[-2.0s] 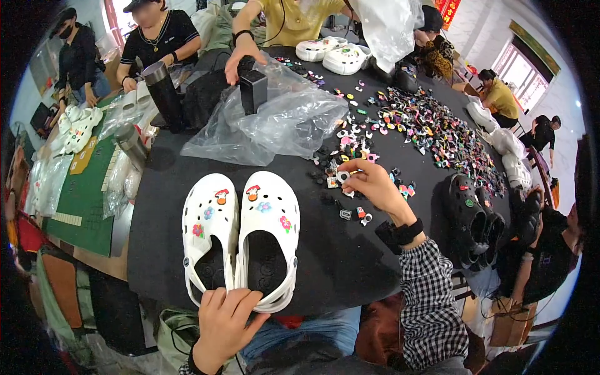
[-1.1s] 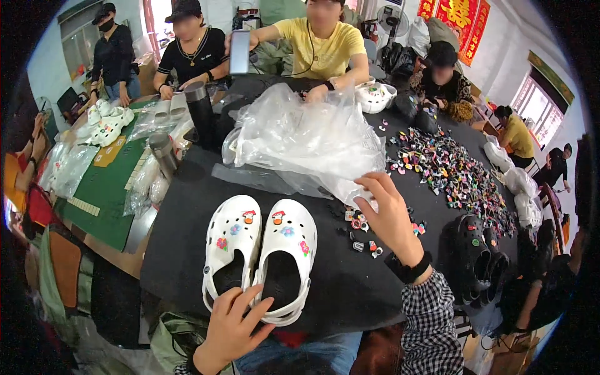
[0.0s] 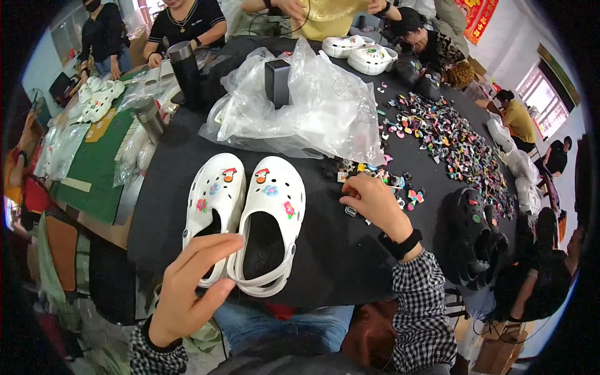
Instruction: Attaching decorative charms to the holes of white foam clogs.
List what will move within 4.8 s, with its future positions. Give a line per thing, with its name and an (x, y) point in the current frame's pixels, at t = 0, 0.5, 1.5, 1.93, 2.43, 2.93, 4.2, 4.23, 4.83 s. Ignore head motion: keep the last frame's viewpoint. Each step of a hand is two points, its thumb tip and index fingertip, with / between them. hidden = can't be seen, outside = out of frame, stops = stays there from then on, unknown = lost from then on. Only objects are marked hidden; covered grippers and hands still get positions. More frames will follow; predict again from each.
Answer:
white foam clog: (272, 218) (272, 218) (274, 216) (276, 218) (278, 217) (279, 218) (286, 216) stops
bunch of clear plastic bags: (298, 111) (298, 111) (298, 111) (298, 111) (298, 111) (293, 108) (276, 9) (265, 4) (250, 85)
blue car charm: hidden hidden (300, 177) (331, 149) hidden hidden hidden hidden hidden
left hand: (236, 284)/(238, 248) (266, 247)/(275, 226) (279, 201)/(287, 192) (281, 205)/(292, 200) (286, 204)/(299, 204) (287, 205)/(302, 206) (279, 207)/(295, 208) (283, 206)/(299, 209) (294, 202)/(310, 216)
right hand: (345, 198)/(349, 191) (351, 192)/(350, 183) (301, 186)/(295, 167) (328, 156)/(316, 147) (338, 163)/(328, 158) (309, 143)/(307, 126) (323, 36)/(331, 20) (319, 25)/(327, 9) (281, 128)/(282, 117)

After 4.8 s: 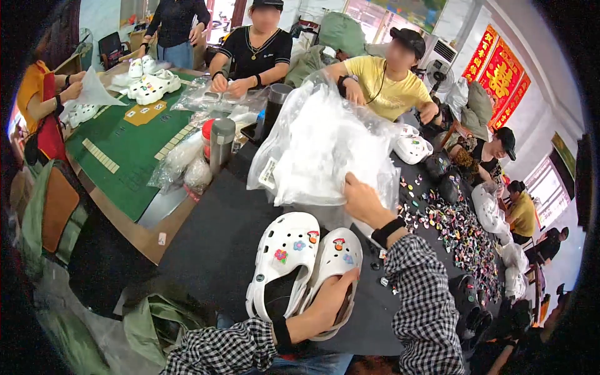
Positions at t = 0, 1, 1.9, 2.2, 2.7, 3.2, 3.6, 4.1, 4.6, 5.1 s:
white foam clog: (335, 277) (344, 270) (357, 270) (361, 270) (333, 278) (333, 277) (334, 276) (336, 275) (331, 275) (342, 281)
bunch of clear plastic bags: (323, 150) (320, 17) (144, 146) (157, 143) stops
blue car charm: hidden hidden hidden hidden hidden hidden (364, 248) (359, 249) (350, 252) (342, 252)
left hand: (352, 268)/(357, 280) (379, 267)/(381, 274) (350, 250)/(353, 248) (377, 287)/(380, 288) (350, 286)/(354, 273) (352, 273)/(351, 262) (349, 271)/(348, 260) (351, 273)/(351, 263) (347, 276)/(348, 267) (334, 290)/(335, 271)
right hand: (341, 199)/(344, 189) (424, 5)/outside (171, 124)/(170, 118) (199, 107)/(194, 103) (496, 245)/(480, 232) (367, 254)/(361, 249) (354, 250)/(352, 244) (351, 252)/(351, 246) (348, 255)/(347, 241) (329, 252)/(324, 227)

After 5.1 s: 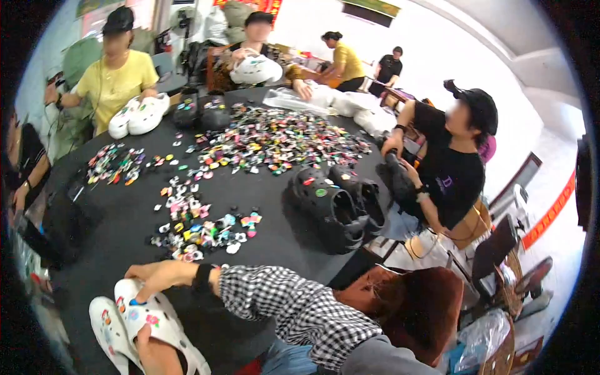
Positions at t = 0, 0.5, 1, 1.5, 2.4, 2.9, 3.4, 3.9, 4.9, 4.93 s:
white foam clog: (110, 333) (110, 333) (110, 333) (110, 333) (110, 333) (110, 333) (110, 333) (110, 333) (120, 348) (120, 347)
left hand: (162, 342)/(151, 320) (161, 340)/(148, 324) (167, 344)/(152, 326) (153, 318)/(148, 300) (151, 322)/(146, 308) (149, 323)/(143, 308) (155, 319)/(158, 304) outside/(128, 356) outside/(121, 356) (130, 374)/(123, 355)
right hand: (140, 305)/(128, 282) (141, 305)/(128, 280) (141, 302)/(132, 281) (140, 290)/(133, 272) (183, 209)/(172, 204) (192, 218)/(184, 218) (191, 237)/(185, 234) (191, 237)/(188, 233) (184, 233)/(181, 230) (184, 233)/(181, 230)

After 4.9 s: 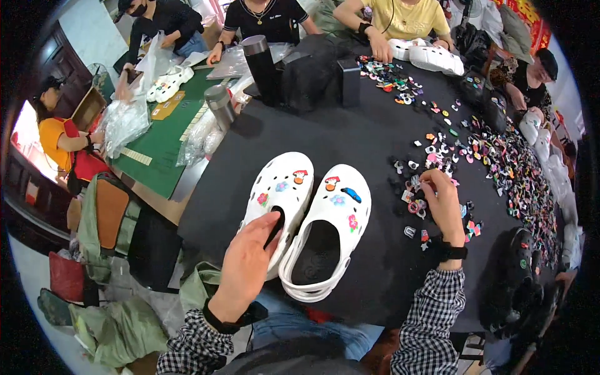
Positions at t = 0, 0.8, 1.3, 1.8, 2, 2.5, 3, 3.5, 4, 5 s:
white foam clog: (277, 206) (275, 208) (276, 211) (280, 213) (280, 212) (285, 212) (281, 214) (283, 214) (276, 210) (249, 201)
black and white charm: hidden (420, 181) (369, 182) (242, 174) (242, 175) (255, 167) (264, 180) (266, 179) hidden hidden
left hand: (257, 231)/(271, 214) (256, 241)/(265, 231) (268, 256)/(280, 247) (277, 261)/(290, 253) (280, 260)/(296, 249) (287, 257)/(298, 234) (295, 252)/(304, 223) (297, 248)/(303, 213) (275, 247)/(279, 211) (242, 216)/(239, 193)
right hand: (425, 185)/(425, 180) (426, 183)/(427, 176) (396, 185)/(394, 172) (282, 176)/(279, 166) (280, 173)/(279, 166) (289, 168)/(291, 164) (293, 174)/(299, 171) (292, 173)/(292, 168) (281, 183)/(285, 167) (271, 198)/(278, 155)

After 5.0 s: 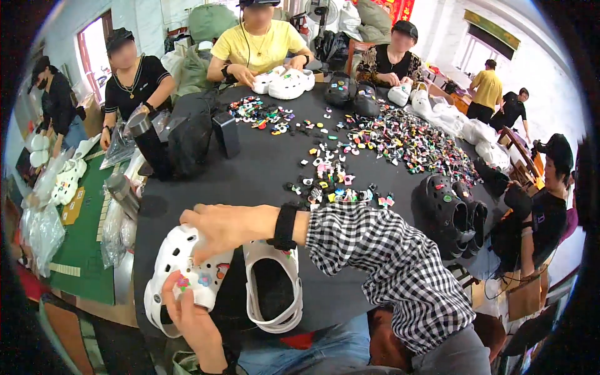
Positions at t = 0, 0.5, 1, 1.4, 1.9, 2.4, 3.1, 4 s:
white foam clog: (185, 275) (193, 276) (194, 279) (187, 278) (188, 279) (186, 280) (174, 265) (188, 271)
left hand: (186, 289)/(174, 271) (218, 285)/(199, 259) (216, 287)/(199, 263) (208, 292)/(191, 267) (205, 291)/(185, 264) (219, 318)/(210, 290) (190, 316)/(182, 296) (215, 324)/(219, 306)
right hand: (202, 264)/(190, 224) (224, 255)/(201, 223) (225, 254)/(205, 221) (218, 261)/(205, 232) (215, 258)/(201, 229) (208, 255)/(194, 222) (265, 260)/(250, 243) (294, 324)/(276, 316)

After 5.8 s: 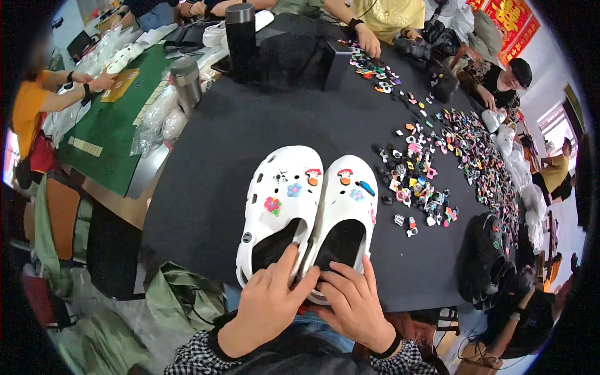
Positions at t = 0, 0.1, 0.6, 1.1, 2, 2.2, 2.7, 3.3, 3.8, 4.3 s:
white foam clog: (345, 223) (344, 223) (342, 221) (341, 223) (350, 226) (350, 226) (350, 226) (353, 226) (354, 225) (361, 229)
left hand: (299, 284)/(313, 267) (294, 288)/(312, 267) (274, 297)/(249, 251) (269, 299)/(256, 252) (323, 303)/(341, 279) (330, 300)/(338, 267) (331, 278)/(327, 232) (336, 259)/(331, 220) (343, 238)/(351, 215) (361, 248)/(367, 227)
right hand: (315, 309)/(321, 285) (311, 308)/(314, 284) (295, 294)/(283, 274) (297, 299)/(286, 287) (412, 265)/(417, 251) (453, 221)/(454, 211) (400, 199)/(404, 186) (402, 203)/(410, 194) (410, 196)/(417, 188) (418, 190)/(422, 184)

